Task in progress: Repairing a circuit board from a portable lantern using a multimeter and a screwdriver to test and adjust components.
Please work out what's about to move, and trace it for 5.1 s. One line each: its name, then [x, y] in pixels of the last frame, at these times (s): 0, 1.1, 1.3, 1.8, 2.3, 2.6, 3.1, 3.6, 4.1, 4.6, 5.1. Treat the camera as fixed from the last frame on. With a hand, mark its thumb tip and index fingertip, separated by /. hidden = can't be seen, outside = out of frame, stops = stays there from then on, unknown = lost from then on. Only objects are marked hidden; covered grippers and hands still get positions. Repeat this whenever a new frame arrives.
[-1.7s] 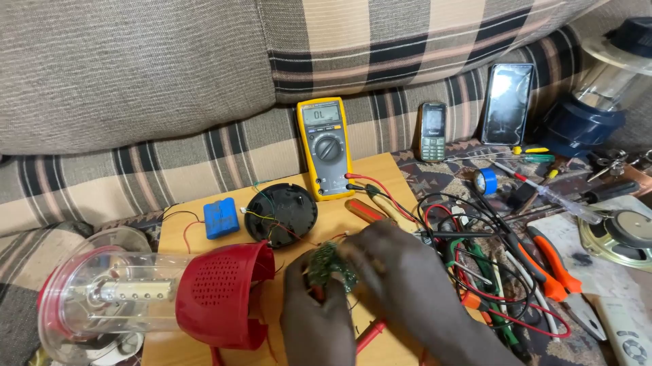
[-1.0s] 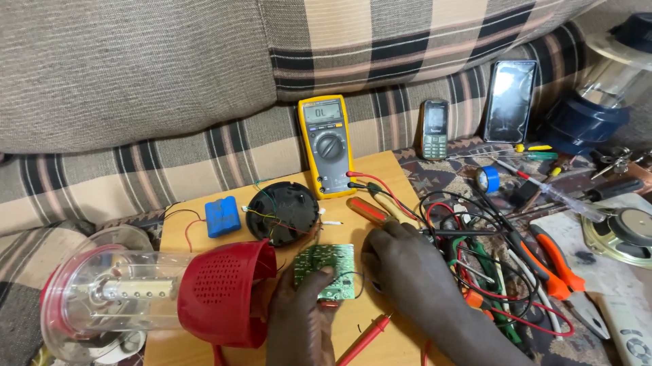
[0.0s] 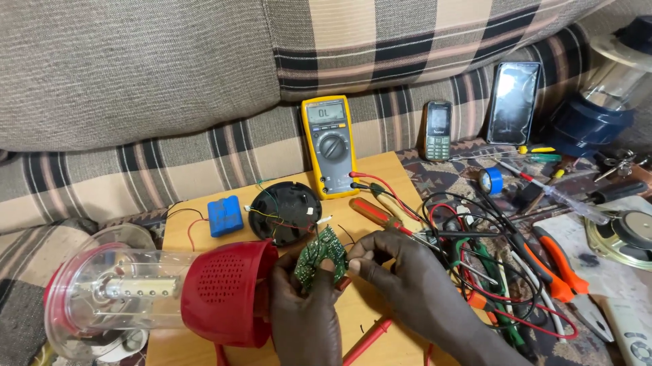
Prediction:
red-handled screwdriver: [394, 224] [394, 224] [394, 224] [394, 224] [394, 224] [394, 224] [395, 219] [383, 240] [422, 169] [466, 164] [399, 202]
left hand: [328, 261]/[307, 246] [330, 262]/[312, 241] [331, 261]/[311, 239] [330, 262]/[311, 243] [324, 260]/[303, 241] [320, 256]/[299, 239] [318, 253]/[297, 236] [319, 248]/[296, 233] [319, 256]/[295, 241] stops
right hand: [353, 260]/[352, 267] [348, 265]/[355, 278] [350, 270]/[357, 282] [353, 265]/[361, 276] [357, 256]/[367, 266] [389, 246]/[398, 255] [384, 238]/[394, 246] [387, 238]/[399, 245] [377, 222]/[393, 229] [385, 219]/[405, 227] [361, 242]/[381, 250]

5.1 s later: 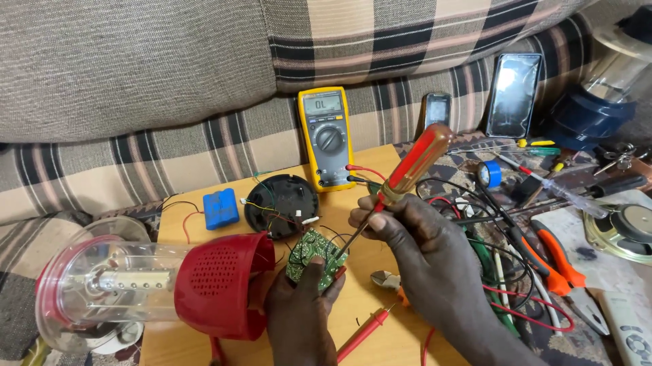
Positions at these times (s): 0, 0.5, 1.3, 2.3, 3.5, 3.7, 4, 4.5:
green circuit board: [315, 260] [315, 260] [316, 261] [331, 256] [326, 261] stops
red-handled screwdriver: [390, 193] [384, 201] [377, 197] [421, 177] [375, 204] [370, 207] [363, 218] [381, 215]
left hand: [315, 250]/[291, 237] [317, 251]/[292, 239] [318, 252]/[295, 242] [325, 252]/[314, 232] [341, 286]/[326, 254] [310, 263]/[308, 248] [315, 254]/[328, 237] [301, 261]/[313, 244]
right hand: [355, 236]/[376, 243] [355, 238]/[374, 246] [341, 237]/[363, 242] [369, 222]/[356, 212] [342, 244]/[326, 238] [342, 244]/[323, 239] [326, 250]/[339, 238] [343, 246]/[323, 235]

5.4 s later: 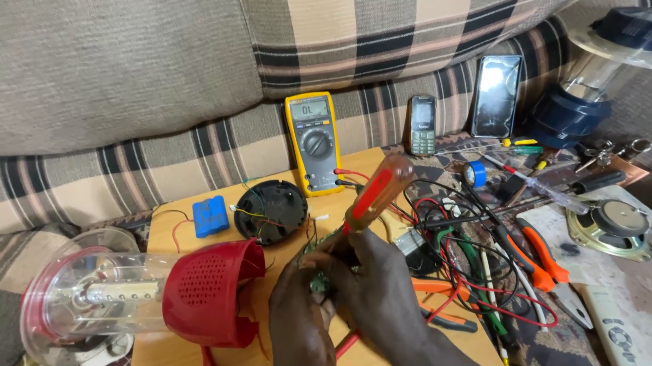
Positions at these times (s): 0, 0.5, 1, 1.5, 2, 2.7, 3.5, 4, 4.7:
green circuit board: [318, 272] [323, 273] [321, 278] [322, 279] [325, 279] [325, 279] [323, 278] [303, 268] [302, 267]
red-handled screwdriver: [354, 222] [422, 157] [392, 187] [375, 197] [366, 199] [388, 192] [380, 195] [411, 172] [370, 199]
left hand: [314, 256]/[330, 233] [310, 257]/[324, 237] [306, 264]/[316, 246] [306, 259]/[314, 242] [308, 261]/[314, 246] [312, 255]/[314, 241] [313, 255]/[309, 243] [308, 254]/[302, 244] [307, 251]/[297, 244]
right hand: [315, 255]/[310, 260] [348, 231]/[341, 237] [345, 238]/[338, 242] [338, 241]/[331, 244] [331, 240]/[324, 242] [334, 241]/[325, 242] [332, 240]/[322, 239] [344, 235]/[333, 233] [334, 245]/[324, 242]

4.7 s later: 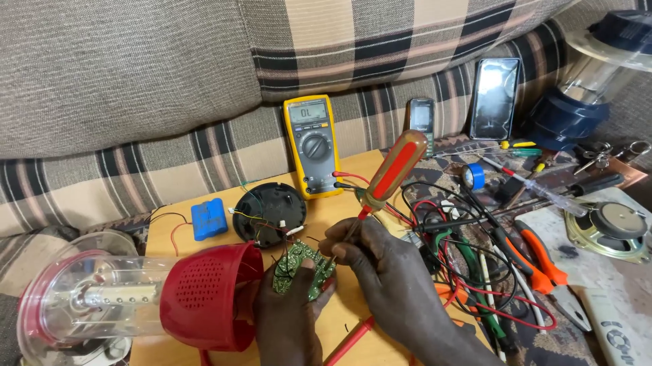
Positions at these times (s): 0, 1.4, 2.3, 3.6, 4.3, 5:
green circuit board: [304, 269] [299, 269] [305, 271] [296, 274] [288, 273] [287, 272]
red-handled screwdriver: [372, 201] [343, 218] [365, 177] [384, 217] [388, 207] [384, 206]
left hand: [308, 253]/[299, 246] [303, 250]/[291, 241] [304, 249]/[301, 248] [260, 245]/[287, 238] [250, 251]/[281, 239] [249, 248]/[285, 237]
right hand: [336, 248]/[325, 244] [322, 256]/[320, 247] [343, 241]/[339, 229] [397, 191]/[378, 199] [397, 192]/[422, 159] [395, 197]/[434, 138]

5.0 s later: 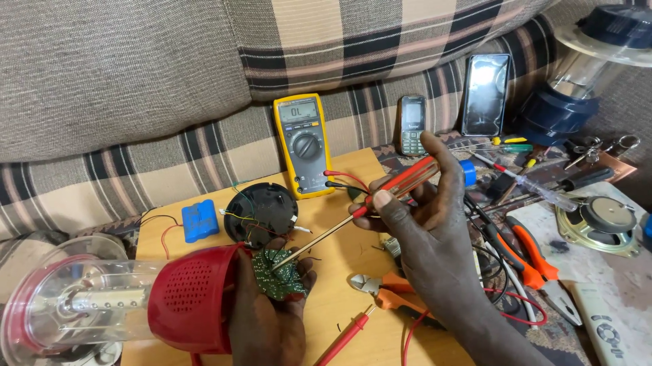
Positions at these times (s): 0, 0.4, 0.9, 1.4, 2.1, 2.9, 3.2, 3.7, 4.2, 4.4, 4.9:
green circuit board: [278, 273] [277, 273] [279, 274] [279, 275] [280, 272] [286, 257] [290, 259] [299, 264] [313, 246] stops
red-handled screwdriver: [370, 205] [366, 207] [364, 210] [360, 207] [369, 208] [329, 297] [330, 306] [320, 307] stops
left hand: [239, 249]/[275, 238] [240, 251]/[276, 240] [240, 248]/[274, 242] [305, 259]/[230, 202] [309, 252]/[208, 220] [250, 242]/[255, 235] [248, 242]/[262, 237] [273, 239]/[280, 234] [299, 240]/[300, 230] [307, 248]/[306, 232] [309, 250]/[307, 233]
right hand: [382, 196]/[421, 136] [378, 199]/[417, 140] [373, 198]/[412, 141] [373, 200]/[404, 139] [366, 205]/[391, 168] [317, 284]/[331, 257] [314, 293]/[336, 266] [323, 254]/[326, 245] [331, 239]/[323, 238] [331, 234]/[319, 238] [332, 234]/[323, 234]

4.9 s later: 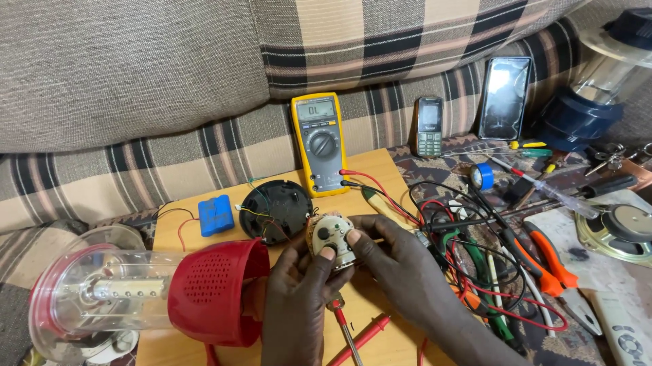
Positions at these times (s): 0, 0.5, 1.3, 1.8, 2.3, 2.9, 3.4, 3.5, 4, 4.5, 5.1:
green circuit board: [332, 241] [332, 232] [331, 233] [331, 233] [333, 244] [333, 244] [336, 242] [337, 243] [351, 234] [380, 220] [396, 216]
left hand: [326, 248]/[323, 231] [320, 242]/[323, 222] [318, 244]/[328, 228] [317, 243]/[334, 240] [323, 240]/[318, 223] [329, 245]/[318, 224] [333, 249]/[323, 227] [340, 245]/[332, 229] [335, 247]/[343, 228] [294, 261]/[319, 261] [307, 258]/[329, 264]
right hand: [350, 233]/[340, 232] [341, 248]/[343, 238] [342, 251]/[346, 242] [339, 253]/[344, 247] [345, 246]/[341, 230] [345, 246]/[345, 231] [340, 244]/[344, 232] [342, 245]/[347, 233] [345, 240]/[347, 222] [397, 198]/[364, 217] [393, 206]/[414, 189]

